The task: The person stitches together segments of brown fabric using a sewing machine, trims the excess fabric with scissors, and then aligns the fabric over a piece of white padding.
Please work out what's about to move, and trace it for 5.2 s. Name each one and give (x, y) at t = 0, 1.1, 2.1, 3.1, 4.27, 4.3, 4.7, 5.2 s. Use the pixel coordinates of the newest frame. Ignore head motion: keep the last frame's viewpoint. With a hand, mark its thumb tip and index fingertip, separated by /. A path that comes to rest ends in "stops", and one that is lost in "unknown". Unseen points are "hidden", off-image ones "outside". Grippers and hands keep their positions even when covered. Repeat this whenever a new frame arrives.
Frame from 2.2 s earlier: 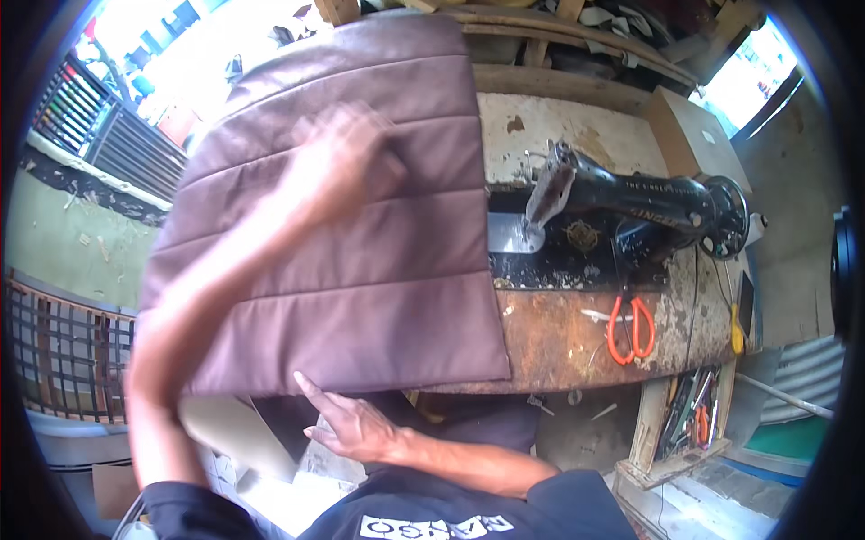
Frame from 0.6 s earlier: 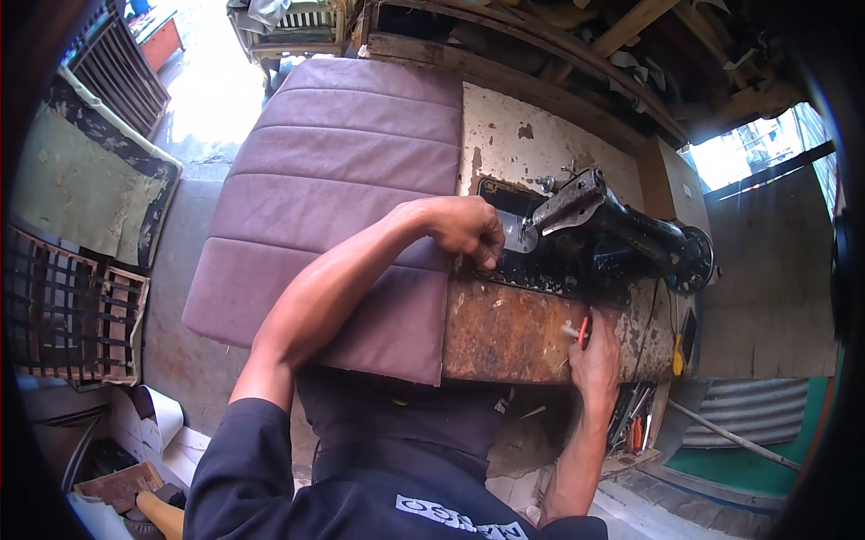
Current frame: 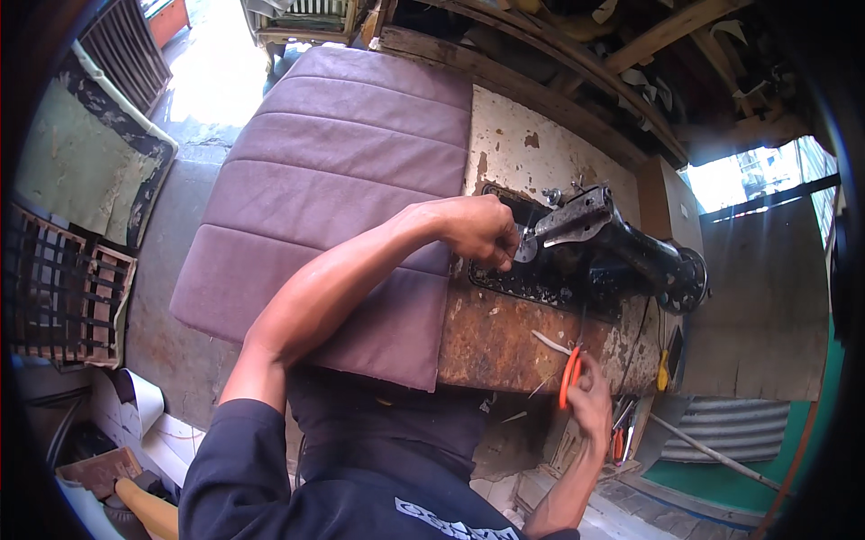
brown quilted fabric panel: (341, 192) (341, 192) (352, 196) (378, 176) (381, 176) (381, 176) (397, 176) (405, 180)
orange-handled scissors: (576, 354) (464, 342) (482, 400) (587, 340) stops
left hand: (504, 266)/(502, 259) (517, 272)/(518, 265) (407, 366)/(435, 353) (461, 241)/(474, 208) (475, 254)/(489, 218) (478, 257)/(493, 221) (488, 269)/(505, 252) (469, 280)/(496, 272)
right hand: (569, 390)/(580, 357) (446, 341)/(454, 336) (460, 410)/(472, 405) (489, 291)/(491, 284) (489, 270)/(487, 275) (491, 273)/(489, 278) (507, 271)/(502, 280) (507, 270)/(501, 280)

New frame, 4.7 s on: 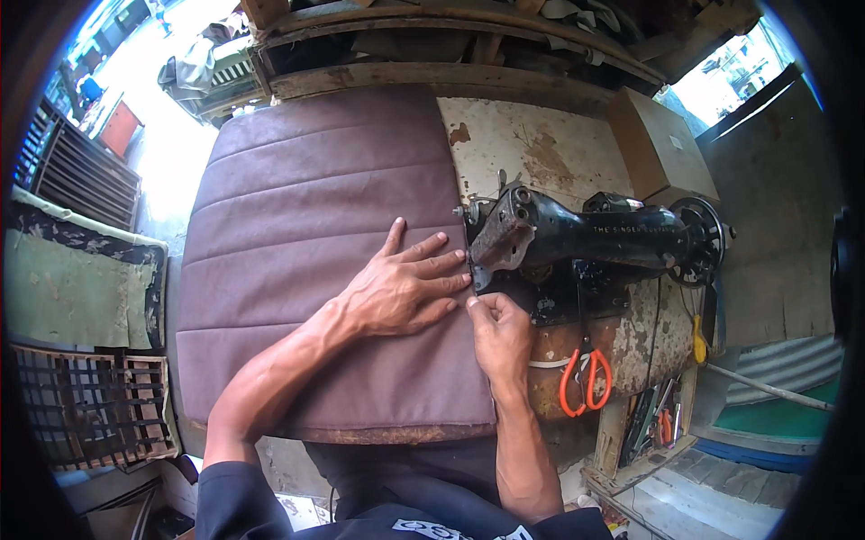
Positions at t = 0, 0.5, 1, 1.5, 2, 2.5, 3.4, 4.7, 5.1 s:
brown quilted fabric panel: (327, 236) (335, 238) (330, 243) (330, 242) (324, 250) (322, 250) (326, 237) (333, 212) (331, 201)
left hand: (448, 306)/(465, 279) (431, 322)/(457, 307) (444, 342)/(452, 322) (434, 340)/(459, 315) (437, 335)/(466, 307) (436, 336)/(467, 309) (433, 331)/(465, 296) (439, 316)/(463, 296) (442, 325)/(463, 298)
right hand: (474, 298)/(473, 308) (471, 300)/(469, 311) (476, 307)/(487, 326) (500, 255)/(500, 239) (696, 187)/(703, 194) (723, 275)/(711, 261) (458, 393)/(463, 353) stops

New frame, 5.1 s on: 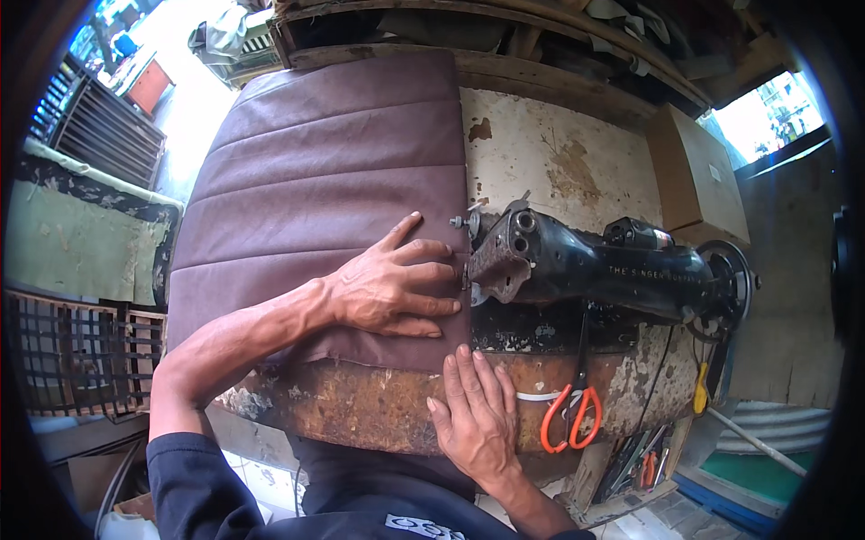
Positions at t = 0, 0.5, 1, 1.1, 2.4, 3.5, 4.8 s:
brown quilted fabric panel: (331, 189) (336, 170) (337, 156) (339, 158) (330, 158) (328, 154) (313, 138)
left hand: (430, 335)/(456, 309) (430, 327)/(456, 297) (430, 306)/(454, 276) (432, 299)/(456, 269) (434, 319)/(457, 294) (421, 305)/(461, 282) (426, 261)/(448, 232)
right hand: (435, 403)/(452, 362) (439, 392)/(458, 352) (447, 381)/(461, 339) (448, 376)/(459, 333) (465, 337)/(474, 306) (515, 251)/(495, 215) (562, 212)/(519, 201)

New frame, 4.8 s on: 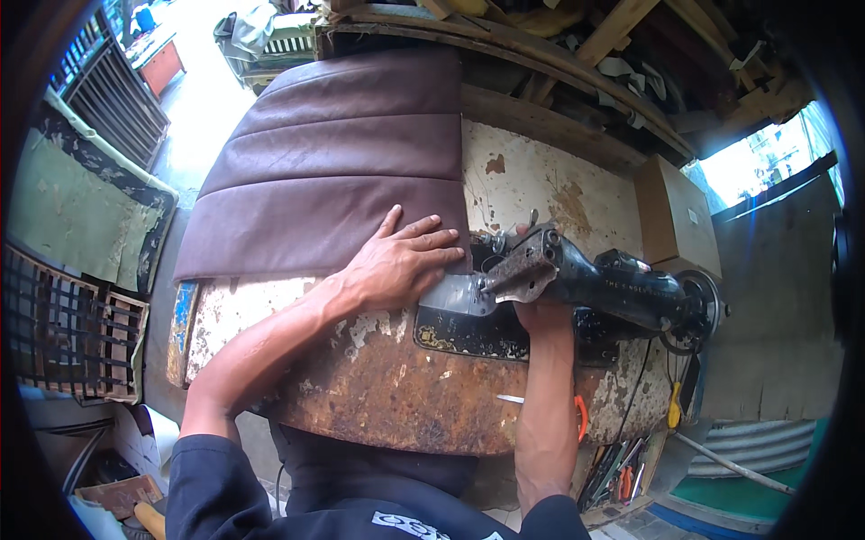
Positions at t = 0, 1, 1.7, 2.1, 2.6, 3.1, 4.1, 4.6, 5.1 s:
brown quilted fabric panel: (341, 148) (280, 135) (282, 145) (282, 145) (282, 145) (278, 153) (278, 153) (317, 246) (323, 240)
orange-handled scissors: (581, 412) (581, 412) (581, 412) (581, 412) (581, 412) (581, 412) (377, 324) (450, 475) (514, 418)
left hand: (437, 275)/(458, 251) (333, 243)/(341, 216) (539, 226)/(530, 211) (537, 226)/(543, 218) (406, 252)/(417, 228) (361, 251)/(370, 230) (352, 254)/(355, 242) (398, 439)/(410, 431) (414, 334)/(425, 289)
right hand: (561, 240)/(527, 228) (693, 332)/(682, 324) unknown

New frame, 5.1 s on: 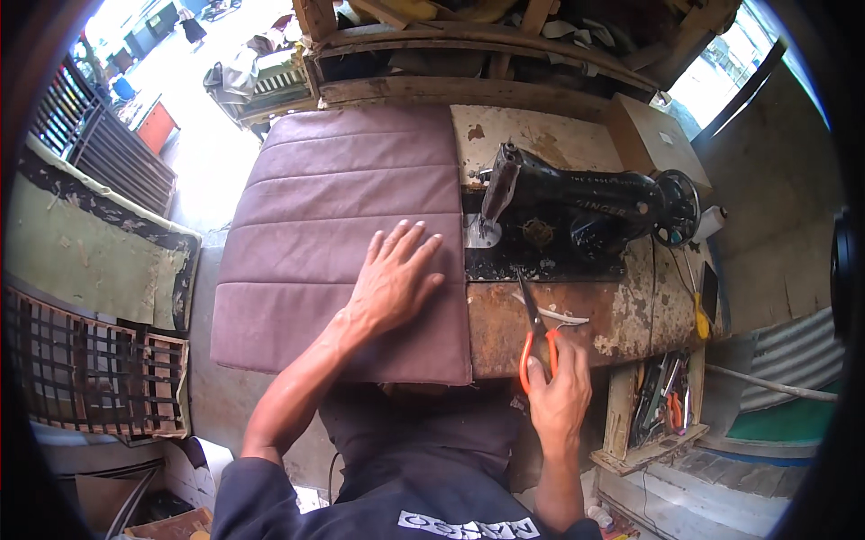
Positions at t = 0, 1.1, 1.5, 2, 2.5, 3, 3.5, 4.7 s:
brown quilted fabric panel: (345, 227) (323, 248) (340, 250) (340, 250) (340, 250) (340, 250) (340, 250) (343, 241)
orange-handled scissors: (537, 333) (552, 299) (542, 311) (561, 316) (466, 363) (491, 366) (597, 436) (461, 437)
thin white scrap strip: (557, 316) (557, 316) (557, 316) (557, 316) (557, 316) (557, 316) (530, 444) hidden
left hand: (433, 277)/(434, 237) (457, 325)/(473, 296) (479, 311)/(480, 301) (521, 290)/(519, 288) (515, 287)/(523, 287) (537, 291)/(551, 287) (476, 465)/(494, 435) (451, 385)/(452, 390)
right hand: (532, 361)/(558, 339) (466, 318)/(462, 312) (548, 292)/(542, 295) (562, 355)/(582, 308) (465, 375)/(467, 363) (480, 375)/(488, 369) (583, 437)/(599, 424) (442, 451)/(453, 446)

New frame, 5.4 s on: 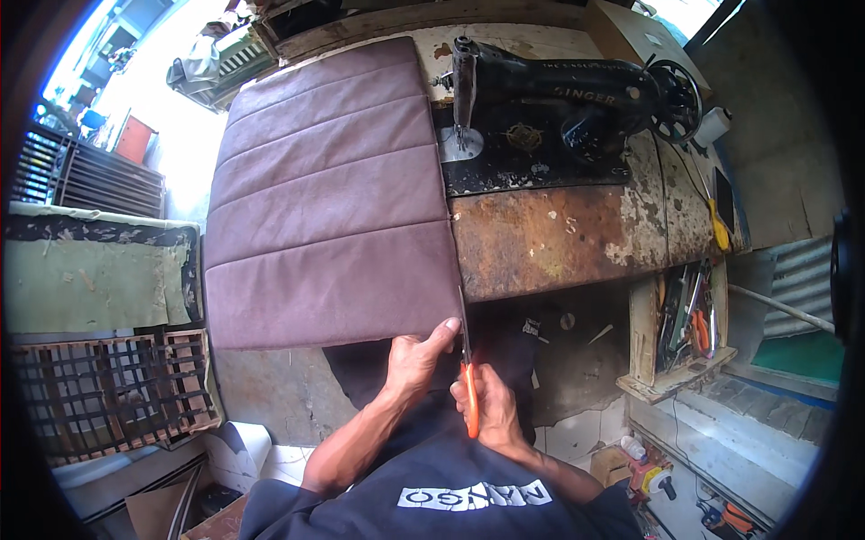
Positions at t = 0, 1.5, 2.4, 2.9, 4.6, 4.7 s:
brown quilted fabric panel: (328, 186) (327, 191) (323, 204) (327, 208) (316, 256) (317, 248)
orange-handled scissors: (468, 367) (457, 362) (462, 347) (463, 342) (295, 134) (315, 131)
left hand: (454, 322)/(454, 326) (440, 342)/(440, 349) (444, 355)/(442, 372) (452, 365)/(445, 376) (452, 309)/(480, 289) (434, 331)/(461, 315)
right hand: (446, 385)/(463, 386) (434, 378)/(454, 369) (445, 362)/(455, 365) (449, 351)/(457, 365) (299, 148)/(310, 104) (321, 150)/(333, 110)

